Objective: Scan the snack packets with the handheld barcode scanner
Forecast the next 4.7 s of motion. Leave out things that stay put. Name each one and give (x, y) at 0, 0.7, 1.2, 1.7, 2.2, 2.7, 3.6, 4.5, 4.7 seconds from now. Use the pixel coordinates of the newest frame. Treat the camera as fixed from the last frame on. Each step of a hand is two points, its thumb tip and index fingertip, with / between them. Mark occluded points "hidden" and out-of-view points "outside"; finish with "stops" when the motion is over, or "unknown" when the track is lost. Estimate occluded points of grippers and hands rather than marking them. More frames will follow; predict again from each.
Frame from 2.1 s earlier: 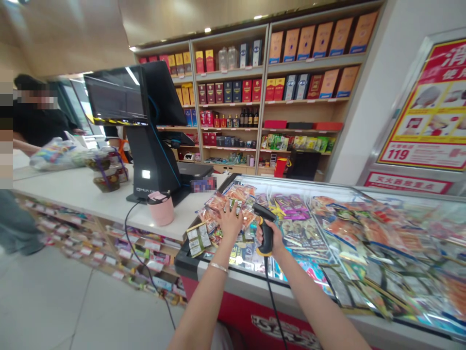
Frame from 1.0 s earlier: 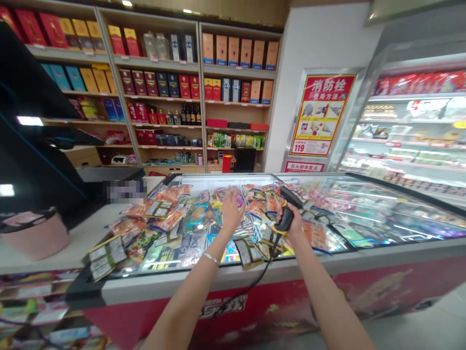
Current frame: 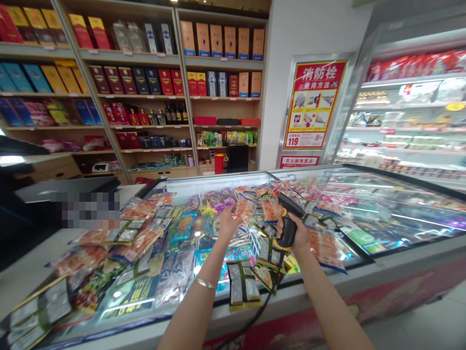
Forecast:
black and yellow barcode scanner: (288, 222) (283, 227) (283, 227) (287, 227) (234, 226) (157, 260) (158, 265) (241, 246) (282, 237)
orange snack packet with blue edges: (244, 209) (235, 202) (235, 202) (234, 203) (161, 213) (69, 282) (60, 288) (74, 288) (74, 288)
left hand: (241, 219)/(236, 204) (235, 209)/(229, 199) (235, 210)/(230, 199) (236, 212)/(227, 196) (164, 227)/(148, 207) (87, 272)/(65, 261) (92, 278)/(86, 259) (158, 258)/(156, 235) (201, 237)/(200, 214)
right hand: (289, 215)/(285, 220) (282, 220)/(277, 222) (282, 220)/(277, 223) (286, 219)/(280, 220) (234, 220)/(228, 220) (157, 248)/(157, 252) (156, 253)/(153, 263) (240, 237)/(235, 238) (284, 231)/(277, 230)

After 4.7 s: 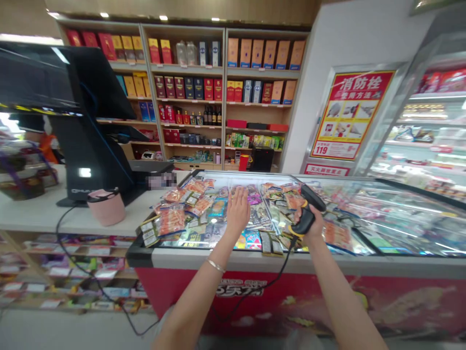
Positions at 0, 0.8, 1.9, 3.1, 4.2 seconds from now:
black and yellow barcode scanner: (307, 211) (315, 224) (314, 224) (313, 232) (217, 225)
green and silver snack packet: hidden (286, 225) (260, 200) (222, 196) (167, 220)
left hand: (248, 204)/(248, 189) (283, 213)/(283, 208) (265, 202)/(260, 200) (222, 202)/(217, 200) (176, 219)/(167, 211)
right hand: (309, 206)/(304, 207) (315, 216)/(310, 218) (315, 216)/(310, 220) (311, 225)/(305, 225) (216, 216)/(214, 221)

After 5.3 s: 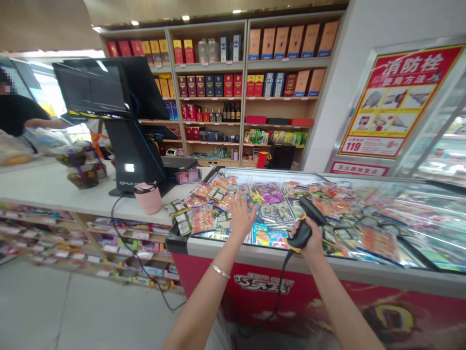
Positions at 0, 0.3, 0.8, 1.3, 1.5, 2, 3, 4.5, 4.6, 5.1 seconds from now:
black and yellow barcode scanner: (305, 225) (351, 229) (344, 238) (343, 241) (342, 244) (342, 243) (262, 219) (242, 222) (242, 221) (319, 212)
green and silver snack packet: (301, 244) (301, 244) (301, 235) (291, 199) (299, 200) (298, 198) (209, 196) (187, 211) (189, 215) (199, 219)
left hand: (254, 207)/(246, 193) (296, 225)/(288, 206) (303, 241)/(294, 221) (296, 210)/(295, 196) (300, 210)/(303, 197) (299, 210)/(301, 196) (217, 202)/(211, 190) (206, 202)/(203, 195) (208, 203)/(205, 196) (258, 196)/(258, 186)
right hand: (306, 218)/(302, 219) (351, 223)/(346, 225) (344, 229)/(339, 231) (340, 232)/(333, 234) (336, 234)/(330, 236) (338, 235)/(332, 237) (262, 212)/(258, 214) (241, 213)/(239, 219) (243, 213)/(240, 218) (320, 206)/(315, 210)

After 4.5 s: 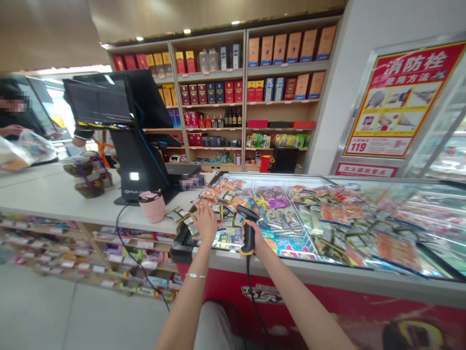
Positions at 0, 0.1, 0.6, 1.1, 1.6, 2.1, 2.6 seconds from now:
black and yellow barcode scanner: (248, 230) (248, 230) (330, 219) (384, 233) (381, 236) stops
green and silver snack packet: (191, 220) (193, 224) (203, 228) stops
left hand: (210, 210)/(207, 202) (212, 211)/(209, 203) (264, 203)/(263, 192) (334, 216)/(323, 201) (330, 216)/(330, 204) (324, 210)/(333, 199) (322, 210)/(332, 198)
right hand: (247, 221)/(245, 227) (248, 220)/(246, 226) (330, 213)/(324, 216) (385, 227)/(378, 230) (381, 227)/(374, 230) (384, 228)/(376, 231) (381, 229)/(372, 231)

